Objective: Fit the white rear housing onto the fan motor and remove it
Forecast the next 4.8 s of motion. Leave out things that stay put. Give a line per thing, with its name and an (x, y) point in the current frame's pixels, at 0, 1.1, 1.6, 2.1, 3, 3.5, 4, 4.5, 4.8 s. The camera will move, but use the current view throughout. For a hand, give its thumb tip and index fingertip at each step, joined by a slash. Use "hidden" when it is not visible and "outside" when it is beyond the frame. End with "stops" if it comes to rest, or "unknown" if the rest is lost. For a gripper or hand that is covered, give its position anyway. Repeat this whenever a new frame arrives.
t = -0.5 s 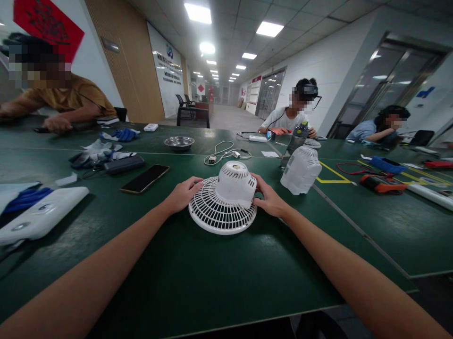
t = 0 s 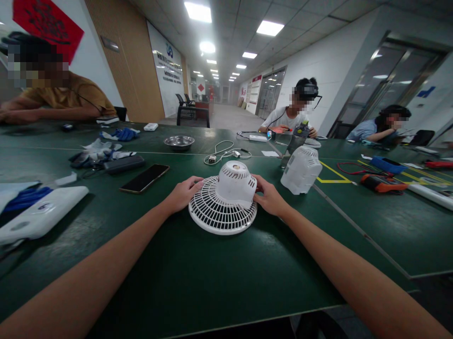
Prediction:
white fan grille with motor: (222, 209) (221, 208) (226, 182) (229, 188) (220, 186) stops
white vented rear housing: (236, 184) (237, 184) (240, 178) (252, 180) (269, 181) hidden hidden hidden hidden
stack of white housings: (302, 170) (302, 170) (302, 170) (302, 170) (299, 168) (277, 164) (299, 162) (301, 164) (299, 168)
right hand: (250, 196)/(246, 176) (244, 208)/(247, 170) (251, 182)/(237, 183) unknown

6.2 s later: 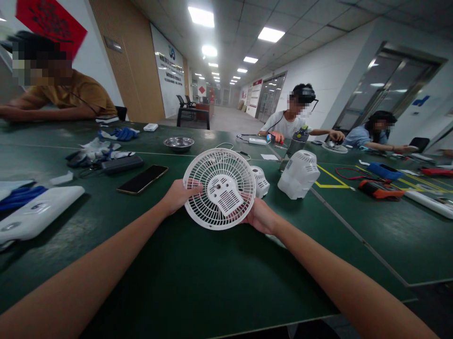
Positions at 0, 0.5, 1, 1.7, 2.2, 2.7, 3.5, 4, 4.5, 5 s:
white fan grille with motor: (219, 189) (226, 183) (213, 204) (214, 210) (214, 213) (214, 213) (213, 224) (213, 224) (213, 224) (218, 219)
white vented rear housing: (260, 183) (260, 183) (260, 183) (255, 181) (251, 173) (228, 190) (227, 192) (227, 192) stops
left hand: (203, 187)/(203, 187) (195, 174)/(202, 182) (191, 176)/(198, 184) (202, 183)/(203, 188) (201, 175)/(208, 179) (215, 203)/(216, 184) (218, 209)/(219, 190) (217, 210)/(218, 191) (216, 213)/(219, 187) (220, 217)/(216, 166)
right hand: (239, 193)/(232, 201) (251, 186)/(255, 188) (235, 208)/(247, 200) (257, 189)/(266, 172) (264, 176)/(259, 173) (237, 207)/(239, 178) (233, 212)/(236, 171) (233, 211)/(235, 171) (231, 211)/(236, 173) (241, 213)/(236, 176)

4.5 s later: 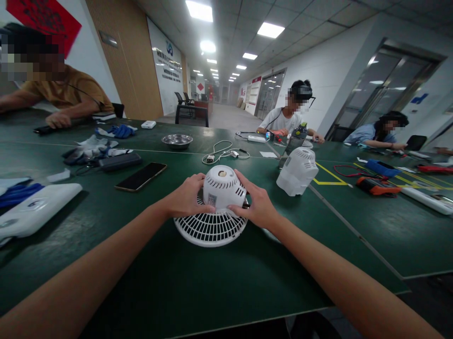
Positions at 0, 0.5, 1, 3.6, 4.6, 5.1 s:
white fan grille with motor: (211, 219) (216, 215) (218, 217) (226, 188) (221, 185) (221, 185)
white vented rear housing: (224, 188) (223, 187) (225, 188) hidden (267, 182) (267, 182)
stack of white housings: (297, 171) (297, 171) (297, 171) (297, 171) (294, 168) (289, 154)
left hand: (214, 209)/(218, 184) (219, 214)/(214, 163) (222, 214)/(222, 171) (208, 189)/(204, 189) (204, 189)/(201, 190) (204, 188)/(201, 190)
right hand: (230, 208)/(234, 169) (239, 209)/(235, 173) (238, 212)/(233, 172) unknown

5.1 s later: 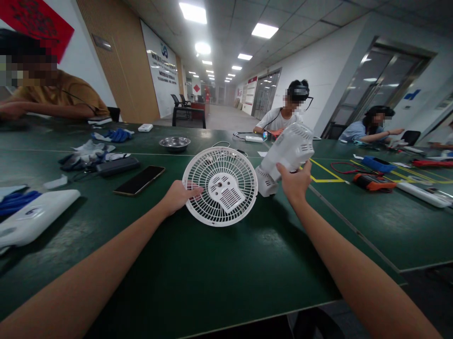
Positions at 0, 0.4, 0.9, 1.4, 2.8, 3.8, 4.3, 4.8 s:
white fan grille with motor: (220, 186) (220, 186) (220, 187) (220, 187) (220, 187) (222, 186) (229, 182) (213, 205)
white vented rear housing: hidden hidden hidden (302, 153) (258, 176) (254, 176) stops
stack of white housings: (287, 153) (279, 163) (293, 165) (293, 166) (290, 171) stops
left hand: (203, 189)/(200, 192) (203, 190)/(200, 192) (203, 190)/(201, 192) (203, 190)/(200, 193) (203, 190)/(200, 191) (204, 187)/(201, 189) (174, 166)/(193, 185) (196, 184)/(201, 187)
right hand: (278, 165)/(298, 159) (274, 170)/(292, 162) (291, 169)/(309, 160) (295, 167)/(311, 156) (251, 188)/(263, 178) (241, 187)/(238, 184) (252, 181)/(258, 171) (232, 208)/(239, 179)

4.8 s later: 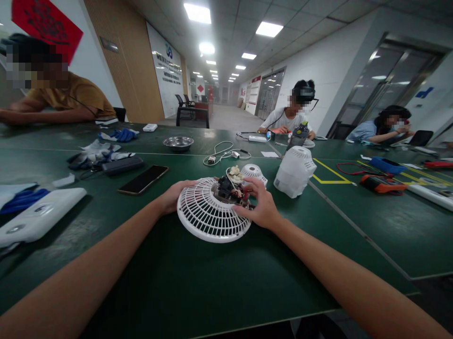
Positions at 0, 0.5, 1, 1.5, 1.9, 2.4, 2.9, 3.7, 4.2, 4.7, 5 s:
white fan grille with motor: (215, 206) (218, 209) (218, 212) (218, 212) (216, 224) (217, 224) (217, 224) (217, 223) (224, 218) stops
white vented rear housing: (254, 176) (254, 179) (252, 171) (231, 187) (230, 191) stops
left hand: (199, 184)/(204, 187) (204, 186)/(206, 189) (203, 182)/(203, 176) (215, 190)/(219, 177) (220, 209)/(219, 191) (221, 209)/(218, 193) (220, 208)/(220, 189) (219, 209)/(220, 188) (222, 218)/(218, 166) (222, 215)/(223, 174) (222, 214)/(222, 174)
right hand: (235, 209)/(242, 180) (253, 190)/(258, 168) (266, 171)/(262, 171) (238, 202)/(240, 172) (237, 209)/(238, 172) (237, 210)/(239, 169) (235, 209)/(239, 171) (234, 213)/(239, 171) (239, 215)/(238, 173) (240, 215)/(235, 175) (240, 215)/(235, 176)

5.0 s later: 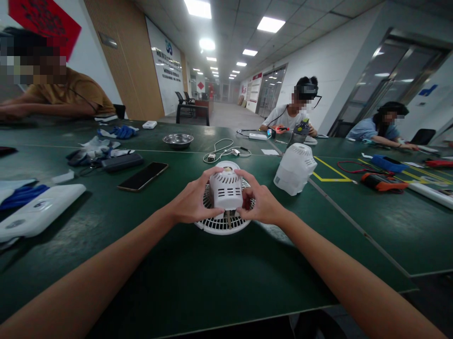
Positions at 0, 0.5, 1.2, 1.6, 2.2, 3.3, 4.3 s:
white fan grille with motor: (223, 214) (223, 214) (222, 208) (221, 199) (219, 198) (222, 180) (223, 182)
white vented rear housing: (227, 186) (227, 187) (230, 185) (232, 179) (232, 179) (238, 178) (257, 171)
left hand: (222, 210)/(222, 170) (220, 215)/(222, 170) (221, 206)/(217, 165) (202, 174)/(203, 164) (198, 173)/(202, 171) (207, 180)/(204, 181) (207, 180)/(204, 180)
right hand: (239, 212)/(235, 172) (239, 211)/(233, 174) (240, 206)/(239, 168) (248, 191)/(245, 165) (237, 203)/(244, 163) (243, 181)/(233, 186) (253, 176)/(256, 165)

